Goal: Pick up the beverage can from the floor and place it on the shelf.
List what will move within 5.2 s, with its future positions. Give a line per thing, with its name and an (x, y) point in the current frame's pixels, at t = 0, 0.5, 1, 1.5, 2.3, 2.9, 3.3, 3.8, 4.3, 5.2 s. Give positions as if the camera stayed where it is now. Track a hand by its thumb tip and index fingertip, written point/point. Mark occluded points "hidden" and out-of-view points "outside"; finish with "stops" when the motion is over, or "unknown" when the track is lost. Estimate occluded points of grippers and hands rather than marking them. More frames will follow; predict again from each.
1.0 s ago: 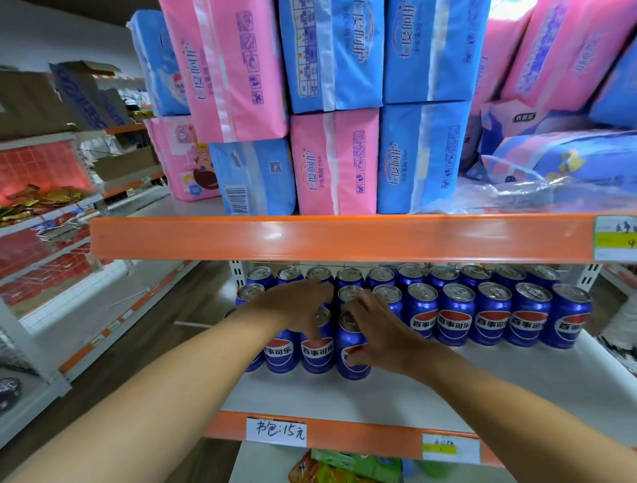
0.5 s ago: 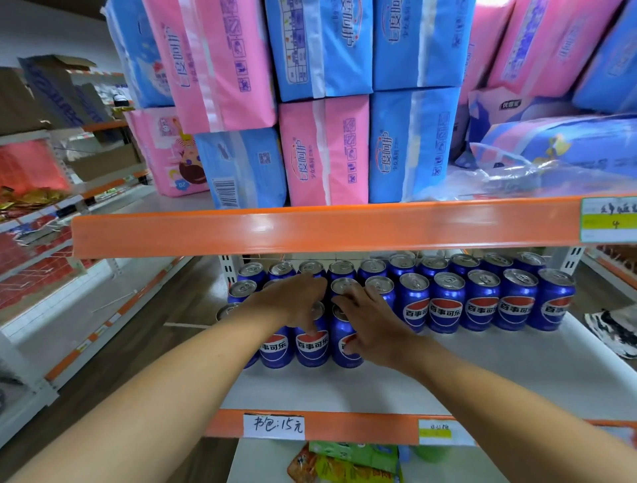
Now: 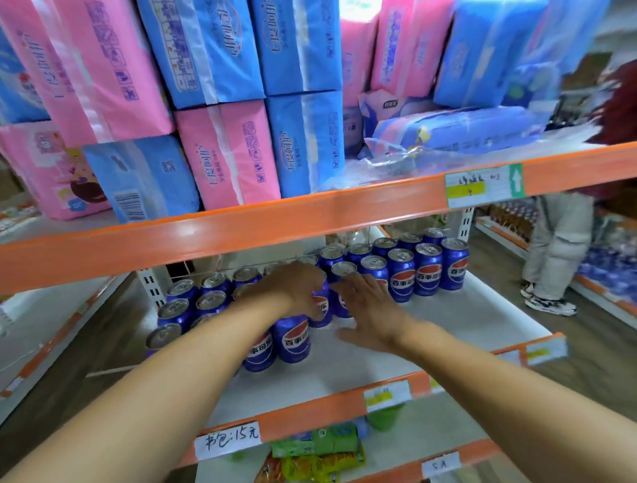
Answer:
blue Pepsi can: hidden outside outside outside outside outside outside outside outside (358, 329)
left hand: (323, 312)/(316, 291) (511, 337)/(500, 321) unknown
right hand: (333, 328)/(332, 281) (557, 360)/(550, 341) outside outside outside outside outside (622, 461)/outside (618, 335)/outside (339, 333)/(354, 293)

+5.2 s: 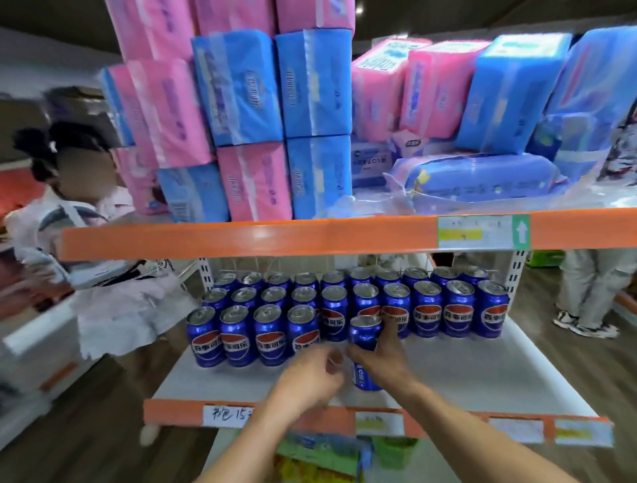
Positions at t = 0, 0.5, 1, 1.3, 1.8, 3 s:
blue Pepsi can: (366, 352) (342, 337) (345, 339) (342, 338) stops
left hand: (341, 368)/(343, 356) (314, 362)/(314, 359) (315, 373)/(312, 368) (319, 373)/(317, 364) (327, 365)/(324, 358) (306, 365)/(307, 363)
right hand: (346, 350)/(369, 316) (313, 341)/(345, 315) (333, 363)/(347, 329) (318, 366)/(348, 329) (324, 364)/(340, 339) (322, 358)/(350, 324)

